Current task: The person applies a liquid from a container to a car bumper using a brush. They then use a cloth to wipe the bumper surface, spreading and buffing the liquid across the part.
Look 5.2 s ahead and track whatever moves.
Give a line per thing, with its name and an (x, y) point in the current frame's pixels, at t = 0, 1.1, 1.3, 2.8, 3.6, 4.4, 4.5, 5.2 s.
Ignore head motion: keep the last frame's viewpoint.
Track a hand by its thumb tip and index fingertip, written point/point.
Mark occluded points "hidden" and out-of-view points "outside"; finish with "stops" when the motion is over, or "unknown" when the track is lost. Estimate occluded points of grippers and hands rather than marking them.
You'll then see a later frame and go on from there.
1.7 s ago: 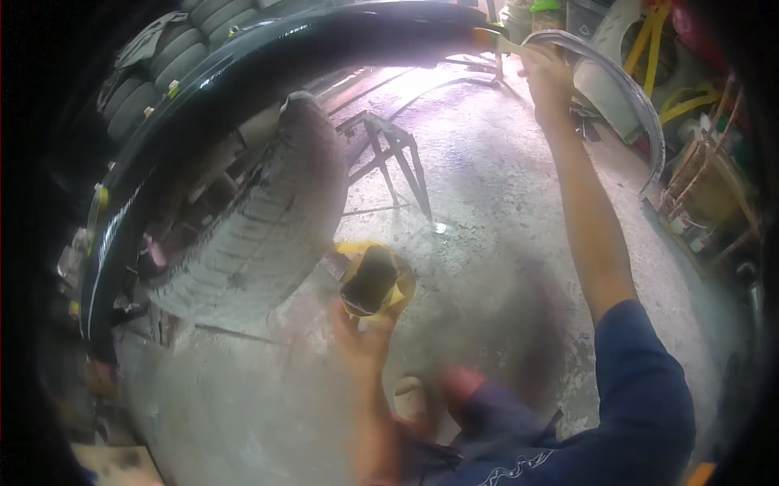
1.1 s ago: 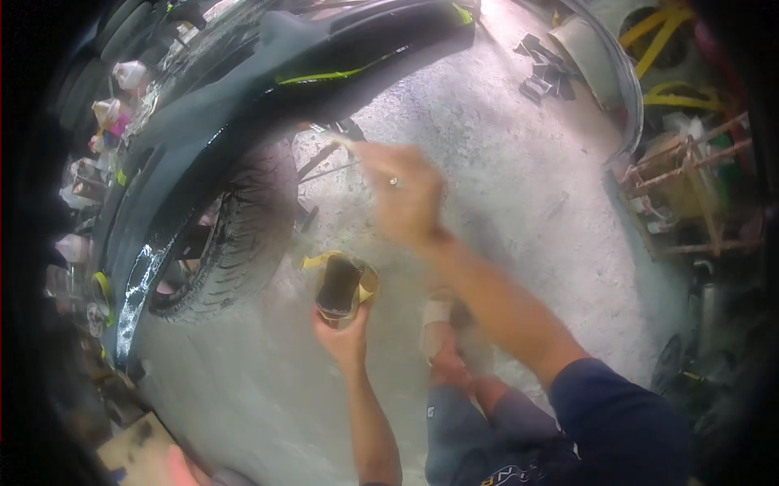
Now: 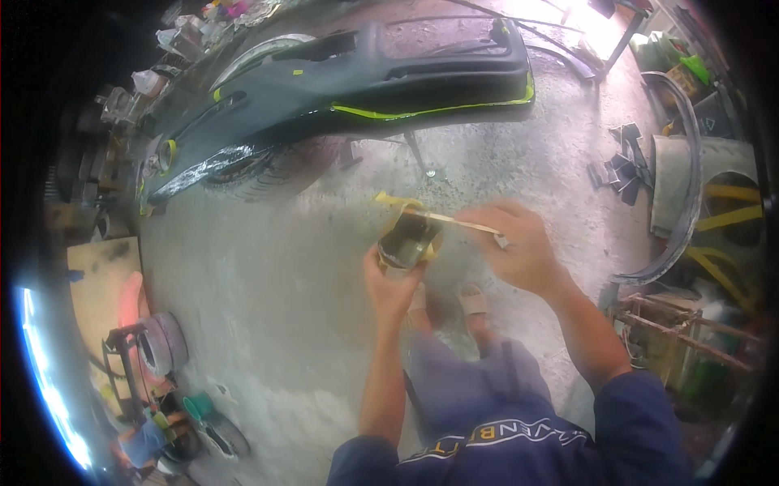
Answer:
cut-open container wrapped in yellow tape: (410, 238) (255, 270) (256, 269) (264, 232) (345, 188) (334, 213) (333, 215) (224, 254)
paintbrush with pale handle and orange bristles: (447, 220) (254, 273) (253, 272) (270, 231) (328, 185) (356, 181) (359, 179) (347, 142)
left hand: (420, 262)/(381, 242) (278, 288)/(237, 283) (278, 285)/(239, 282) (284, 257)/(240, 242) (365, 222)/(320, 199) (356, 234)/(310, 229) (353, 234)/(312, 231) (234, 269)/(214, 263)
right hand: (473, 233)/(461, 214) (413, 150)/(391, 133) (427, 144)/(407, 132) (483, 142)/(467, 117) (369, 201)/(342, 167) (399, 177)/(384, 172) (398, 177)/(381, 170) (362, 154)/(357, 143)

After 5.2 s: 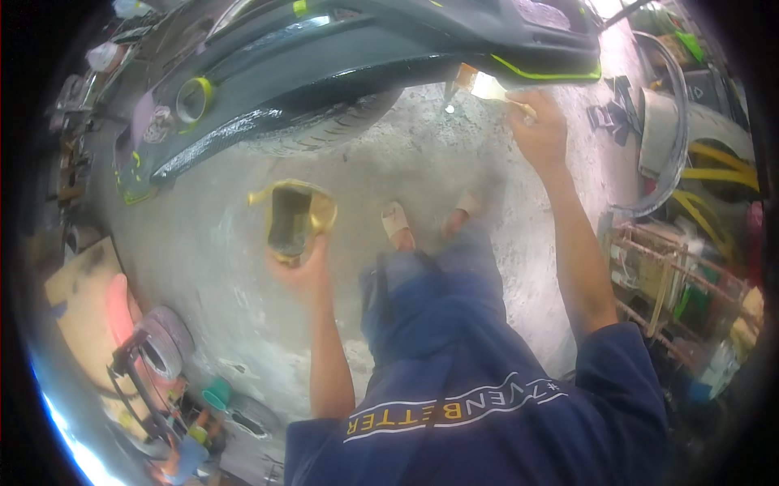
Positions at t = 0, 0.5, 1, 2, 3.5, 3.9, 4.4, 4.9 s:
cut-open container wrapped in yellow tape: (297, 219) (271, 242) (272, 235) (259, 229) (258, 203) (262, 204) stops
paintbrush with pale handle and orange bristles: (492, 90) (493, 81) (498, 83) (526, 103) (500, 121) (488, 89) (535, 91) (560, 108)
left hand: (318, 234)/(280, 234) (292, 259)/(256, 255) (292, 255)/(255, 248) (281, 251)/(241, 241) (281, 231)/(236, 214) (285, 234)/(241, 215) (282, 232)/(238, 216) (283, 237)/(239, 222)
right hand: (510, 105)/(507, 94) (510, 98)/(508, 87) (515, 105)/(516, 96) (529, 122)/(533, 114) (507, 137)/(503, 134) (500, 123)/(499, 109) (542, 121)/(542, 111) (551, 128)/(555, 123)

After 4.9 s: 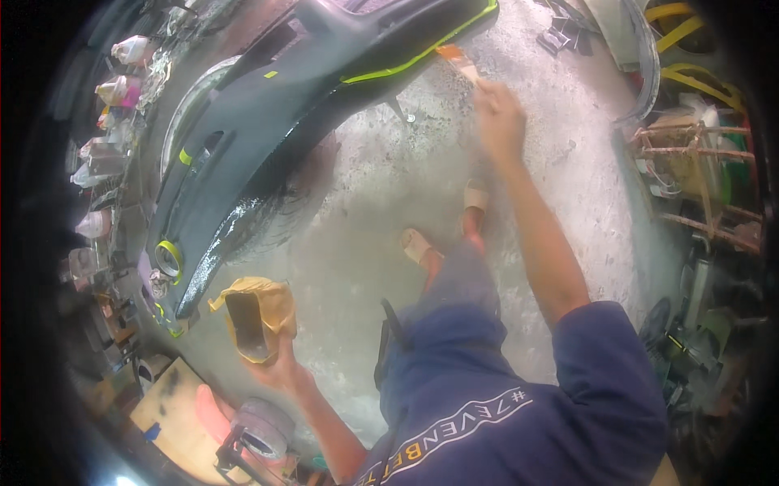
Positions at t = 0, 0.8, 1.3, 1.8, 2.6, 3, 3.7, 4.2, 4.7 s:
cut-open container wrapped in yellow tape: (257, 317) (255, 314) (258, 309) (288, 286) (411, 158) (418, 139) (344, 234) (341, 255) (347, 252)
paintbrush with pale handle and orange bristles: (469, 72) (488, 69) (339, 161) (481, 72) (446, 113) (481, 69) (475, 66) (463, 66) (445, 81)
left hand: (281, 331)/(245, 332) (281, 328)/(244, 324) (284, 323)/(247, 321) (317, 301)/(272, 299) (437, 182)/(385, 176) (450, 153)/(396, 159) (375, 244)/(324, 250) (369, 266)/(325, 272) (378, 262)/(329, 270)
right hand: (473, 99)/(474, 90) (485, 91)/(484, 87) (362, 169)/(363, 165) (500, 92)/(497, 86) (460, 107)/(457, 104) (497, 57)/(494, 63) (477, 78)/(479, 67) (483, 73)/(479, 69) (460, 106)/(456, 91)

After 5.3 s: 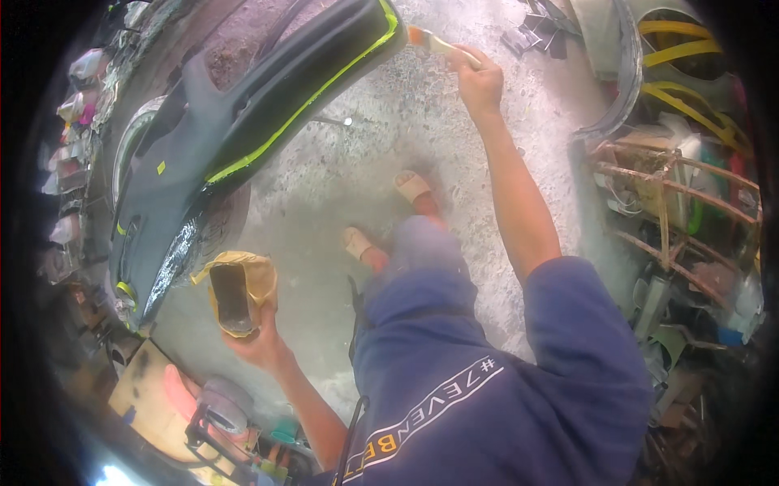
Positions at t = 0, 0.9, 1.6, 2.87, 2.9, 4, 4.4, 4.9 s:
cut-open container wrapped in yellow tape: (240, 292) (236, 292) (235, 294) (232, 270) (231, 272) (243, 289) (239, 285) (245, 287)
paintbrush with pale handle and orange bristles: (443, 47) (370, 84) (443, 45) (397, 95) (403, 85) (400, 77) (382, 86) hidden
left hand: (264, 303)/(227, 308) (262, 303)/(225, 307) (262, 304)/(227, 311) (263, 283)/(218, 288) (263, 284)/(218, 290) (273, 298)/(232, 307) (269, 293)/(227, 303) (273, 296)/(235, 307)
right hand: (446, 57)/(445, 50) (379, 118)/(372, 100) (443, 55)/(443, 49) (406, 107)/(402, 96) (418, 96)/(413, 87) (421, 99)/(411, 92) (398, 92)/(395, 93) (422, 31)/(397, 25)

